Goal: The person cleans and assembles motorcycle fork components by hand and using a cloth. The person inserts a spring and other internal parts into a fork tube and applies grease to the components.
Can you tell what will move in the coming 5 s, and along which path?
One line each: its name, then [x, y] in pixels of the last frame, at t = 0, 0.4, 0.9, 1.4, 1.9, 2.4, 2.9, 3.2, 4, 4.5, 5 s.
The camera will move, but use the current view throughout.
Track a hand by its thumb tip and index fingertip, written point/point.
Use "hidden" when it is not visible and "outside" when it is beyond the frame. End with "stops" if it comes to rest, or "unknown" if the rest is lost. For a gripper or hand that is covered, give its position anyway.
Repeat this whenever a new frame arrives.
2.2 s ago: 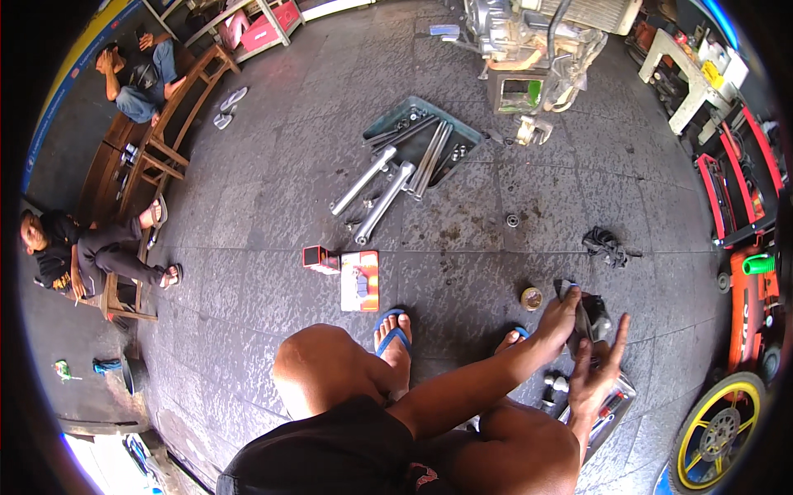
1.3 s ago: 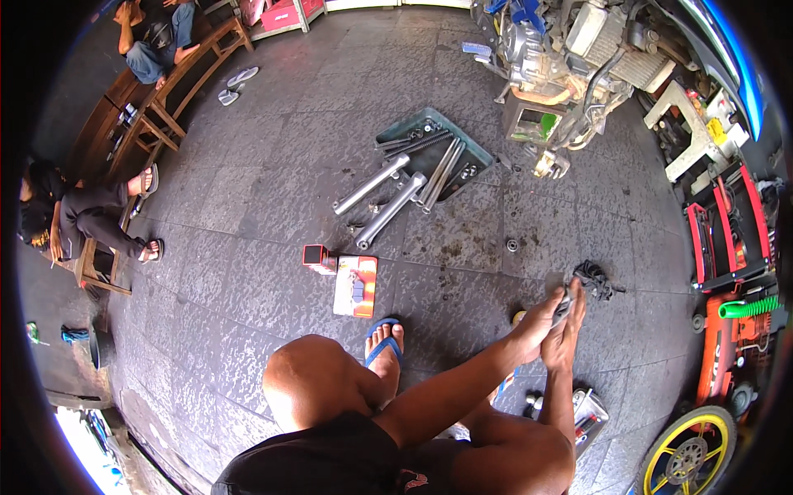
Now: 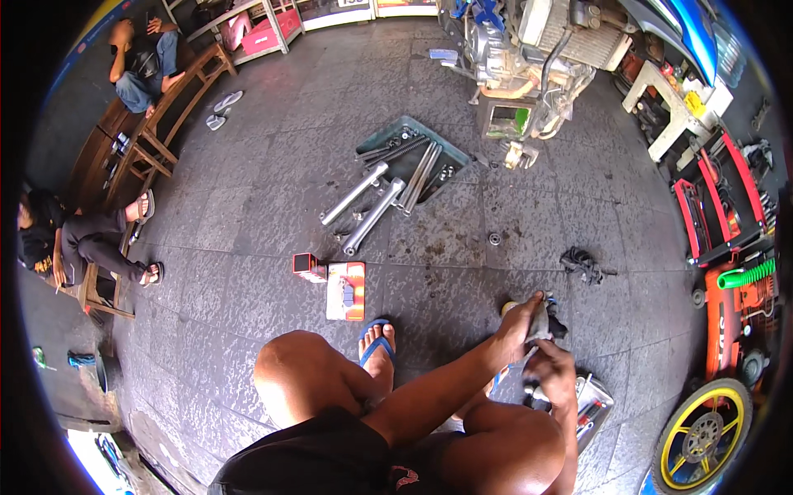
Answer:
grey cloth rag: [543, 322] [572, 317] [529, 341] [519, 324] [445, 226] [551, 219] [510, 289] [452, 296] [356, 158] [419, 163] [450, 209]
chrome inner fork tube: [418, 174] [418, 174] [418, 174] [420, 160] [469, 203] [464, 276] [409, 276] [362, 262] [254, 250] [305, 202] [331, 226]
damper rod with short spring: hidden hidden hidden hidden hidden hidden hidden hidden [401, 149] [375, 174] [394, 215]
left hand: [535, 285]/[547, 301] [569, 319]/[566, 337] [415, 220]/[409, 209] [424, 197]/[421, 200] [438, 285]/[426, 286] [420, 323]/[414, 315] [368, 286]/[369, 268] [332, 227]/[351, 221] [290, 285]/[295, 276] [347, 217]/[345, 222] [394, 229]/[389, 233]
right hand: [537, 352]/[539, 337] [587, 305]/[570, 310] [548, 331]/[529, 331] [541, 311]/[518, 307] [438, 231]/[441, 235] [558, 199]/[551, 203] [508, 267]/[503, 282] [450, 282]/[455, 297] [363, 161]/[367, 152] [408, 172]/[410, 176] [409, 232]/[420, 221]

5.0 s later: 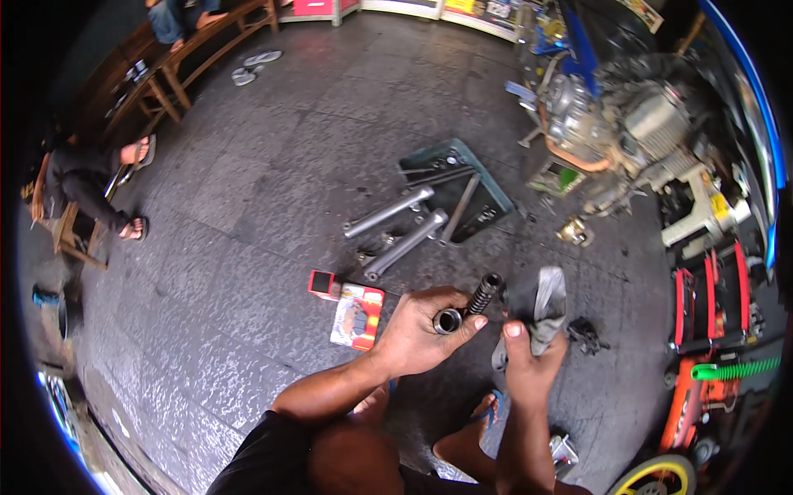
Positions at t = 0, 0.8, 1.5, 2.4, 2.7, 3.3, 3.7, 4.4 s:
grey cloth rag: [546, 309] [627, 327] [519, 346] [608, 354] [579, 360] [471, 415] [487, 377] [446, 189]
chrome inner fork tube: [446, 322] [491, 345] [490, 349] [427, 304] [425, 315] [383, 340] [385, 335] [342, 288]
damper rod with short spring: [483, 295] [544, 344] hidden [442, 352] [451, 361] hidden hidden hidden
long dark coil spring: hidden hidden hidden hidden hidden hidden [476, 196] [433, 161]
left hand: [482, 312]/[470, 310] [517, 355]/[522, 327] [510, 355]/[518, 341] [460, 265]/[462, 276] [460, 272]/[461, 280] [366, 317]/[412, 309] [376, 305]/[424, 307] [340, 256]/[367, 284]
right hand: [500, 322]/[507, 308] [580, 343]/[596, 310] [489, 355]/[511, 327] [646, 337]/[610, 326] [608, 345]/[580, 339] [486, 379]/[477, 399] [497, 352]/[490, 355] [448, 170]/[448, 182]

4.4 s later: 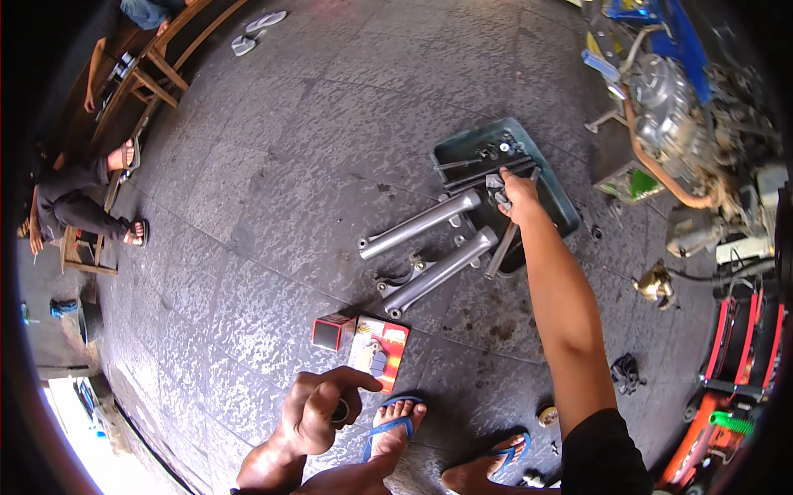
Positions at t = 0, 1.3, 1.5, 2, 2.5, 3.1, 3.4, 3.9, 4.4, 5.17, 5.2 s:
grey cloth rag: [497, 189] [533, 347] [522, 301] [573, 334] outside outside outside outside outside hidden hidden
chrome inner fork tube: [338, 411] [398, 447] [397, 444] [416, 454] outside outside outside outside outside outside outside
long dark coil spring: [487, 174] [496, 355] [524, 280] [527, 217] stops
long T-handle wrench: hidden hidden hidden hidden outside outside outside [546, 493] outside hidden outside
left hand: [330, 376]/[376, 385] [379, 422]/[424, 424] [380, 423]/[424, 420] [412, 431]/[442, 431] outside unknown
right hand: [500, 163]/[499, 178] [545, 289]/[529, 297] [520, 260]/[516, 270] [565, 308]/[576, 314] outside outside outside outside outside unknown

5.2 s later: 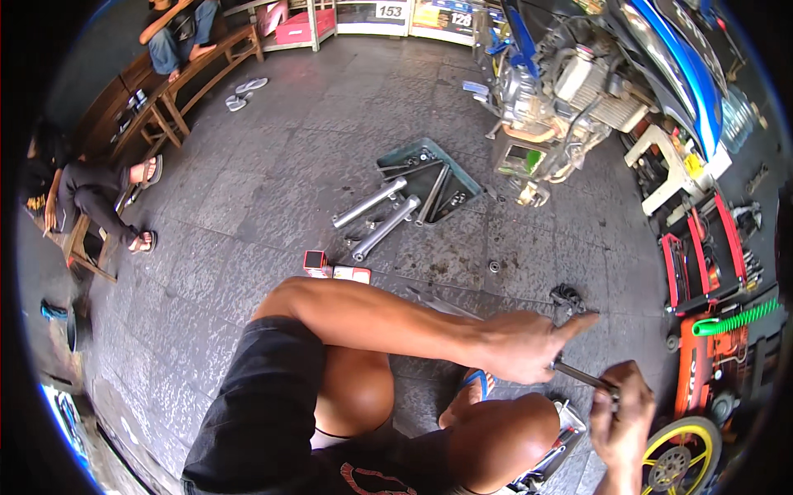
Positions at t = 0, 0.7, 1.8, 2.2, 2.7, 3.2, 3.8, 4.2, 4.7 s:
chrome inner fork tube: [465, 314] hidden [490, 285] [493, 290] [491, 288] [495, 293] [535, 320] [531, 304] [530, 322]
damper rod with short spring: [419, 295] hidden [435, 205] [441, 216] [434, 219] [443, 229] [507, 250] [502, 232] [489, 259]
long T-handle wrench: [585, 376] [568, 338] hidden hidden hidden hidden hidden hidden hidden
left hand: [538, 369]/[576, 314] [539, 350]/[572, 277] [412, 168]/[424, 176] [432, 178]/[433, 191] [427, 186]/[427, 201] [436, 195]/[440, 207] [369, 306]/[364, 316] [396, 234]/[382, 220] [392, 238]/[394, 222]
right hand: [604, 389]/[613, 386] [545, 333]/[556, 320] [540, 353]/[531, 342] [545, 357]/[538, 346] [544, 356]/[546, 344] [542, 361]/[541, 347] [560, 378]/[558, 366] [558, 363]/[555, 352] [569, 374]/[565, 362]

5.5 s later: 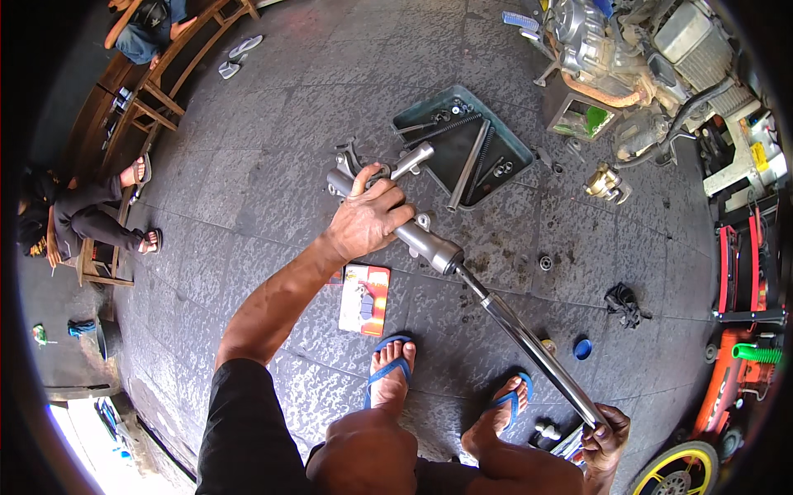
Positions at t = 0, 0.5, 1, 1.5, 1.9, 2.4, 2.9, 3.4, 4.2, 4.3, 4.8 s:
chrome inner fork tube: [541, 359] [532, 354] [533, 361] [528, 350] [534, 343] [538, 345] [552, 356] [498, 333] hidden hidden hidden
silver outer fork leg: [399, 224] [408, 229] [416, 241] [415, 231] [419, 226] [418, 221] [449, 243] [440, 231] [466, 279] [472, 287] [472, 320]
left hand: [399, 222]/[409, 210] [402, 230]/[419, 223] [406, 241]/[423, 236] [415, 225]/[426, 223] [410, 226]/[429, 218] [412, 223]/[426, 214] [435, 252]/[456, 244] [448, 249]/[453, 252] [447, 324]/[449, 311] [448, 338]/[453, 320] [465, 395]/[466, 385]
right hand: [601, 427]/[599, 403] [594, 420]/[592, 397] [591, 426]/[595, 398] [596, 412]/[587, 393] [600, 401]/[589, 384] [596, 411]/[602, 387] [573, 392]/[580, 366] [499, 344]/[498, 335] [425, 341]/[433, 324] [425, 350]/[428, 331] [425, 371]/[424, 353]

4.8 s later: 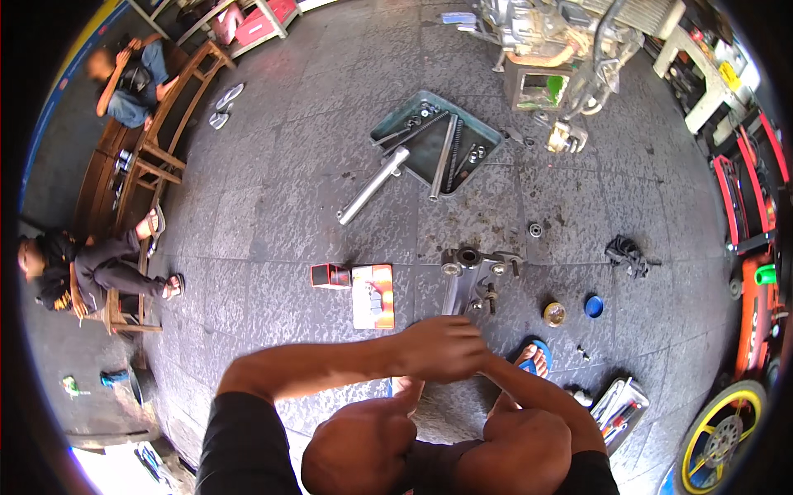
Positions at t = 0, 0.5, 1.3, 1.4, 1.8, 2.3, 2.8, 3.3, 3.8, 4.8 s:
grey cloth rag: hidden [601, 465] [635, 429] [641, 399] [417, 298] [401, 360] [380, 420] [393, 361] [536, 361] hidden
chrome inner fork tube: hidden [451, 341] [448, 357] [446, 358] hidden hidden hidden hidden hidden hidden
silver outer fork leg: [461, 285] [437, 283] [452, 305] [458, 303] [452, 305] [469, 362] [462, 378] [452, 399] [449, 407] [464, 367]
left hand: [469, 358]/[467, 347] [459, 295]/[459, 264] [468, 328]/[477, 305] [476, 327]/[484, 305] [481, 318]/[476, 303] [482, 376]/[479, 334] [434, 368]/[448, 287] [438, 398]/[483, 326] [446, 387]/[461, 368] [475, 379]/[460, 339]
right hand: [440, 354]/[437, 338] [543, 350]/[546, 334] [638, 430]/[644, 421] [634, 403]/[644, 383] [427, 290]/[441, 276] [401, 324]/[441, 332] [393, 416]/[406, 401] [436, 359]/[424, 332] [568, 353]/[584, 339] [624, 353]/[630, 347]

